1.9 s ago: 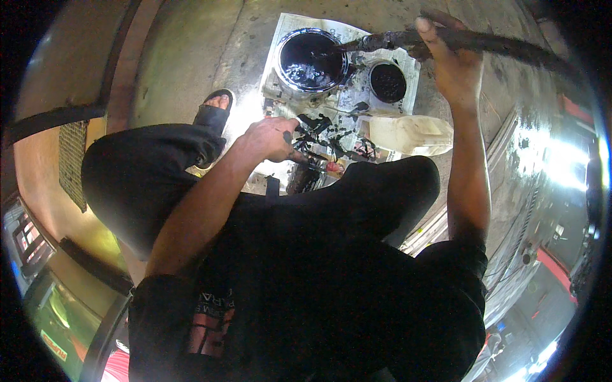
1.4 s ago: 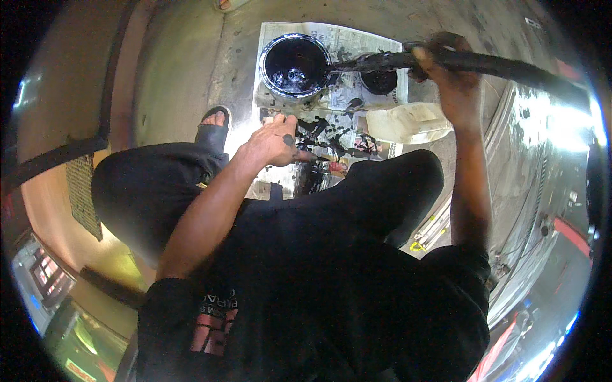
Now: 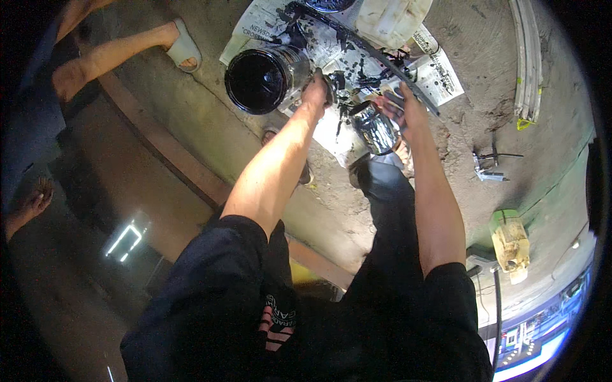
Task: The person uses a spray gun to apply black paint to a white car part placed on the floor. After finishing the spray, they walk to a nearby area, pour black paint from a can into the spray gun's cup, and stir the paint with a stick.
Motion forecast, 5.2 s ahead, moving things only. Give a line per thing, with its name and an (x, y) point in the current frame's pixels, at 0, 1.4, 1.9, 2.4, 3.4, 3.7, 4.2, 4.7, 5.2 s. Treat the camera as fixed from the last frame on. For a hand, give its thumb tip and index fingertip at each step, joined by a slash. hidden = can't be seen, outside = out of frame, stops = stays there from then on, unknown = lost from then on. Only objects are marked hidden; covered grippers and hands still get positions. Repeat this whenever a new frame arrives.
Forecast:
large open can of black paint: (267, 78) (267, 78) (267, 78) (267, 78) (243, 148) (319, 309) outside hidden hidden
left hand: (315, 67)/(322, 76) (165, 201)/(151, 131) (129, 184)/(129, 145) (214, 84)/(223, 55) (217, 153)/(239, 123) (264, 299)/(320, 281) outside unknown
right hand: (404, 84)/(395, 90) (340, 329)/(337, 322) (375, 305)/(378, 295) (304, 130)/(324, 100) (270, 201)/(309, 154) (315, 347)/(406, 330) outside unknown

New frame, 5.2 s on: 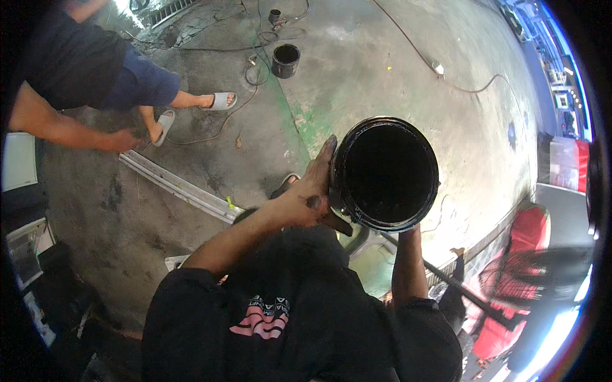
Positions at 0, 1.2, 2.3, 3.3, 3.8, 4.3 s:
large open can of black paint: (383, 175) outside outside outside stops
left hand: (339, 230)/(331, 149) outside outside (297, 1)/(290, 1) (298, 0)/(283, 5) (294, 1)/(283, 4)
right hand: (412, 182)/(401, 165) outside outside outside unknown

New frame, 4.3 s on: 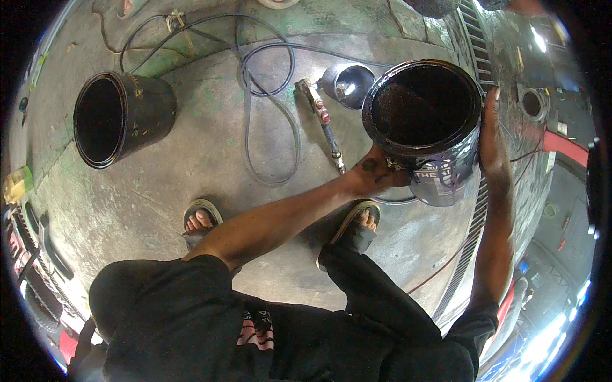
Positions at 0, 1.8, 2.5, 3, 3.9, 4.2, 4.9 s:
left hand: (406, 177)/(404, 134) (416, 183)/(400, 128) (421, 181)/(403, 115) (421, 178)/(402, 119) (420, 179)/(402, 123) (420, 179)/(403, 123) (421, 181)/(400, 115)

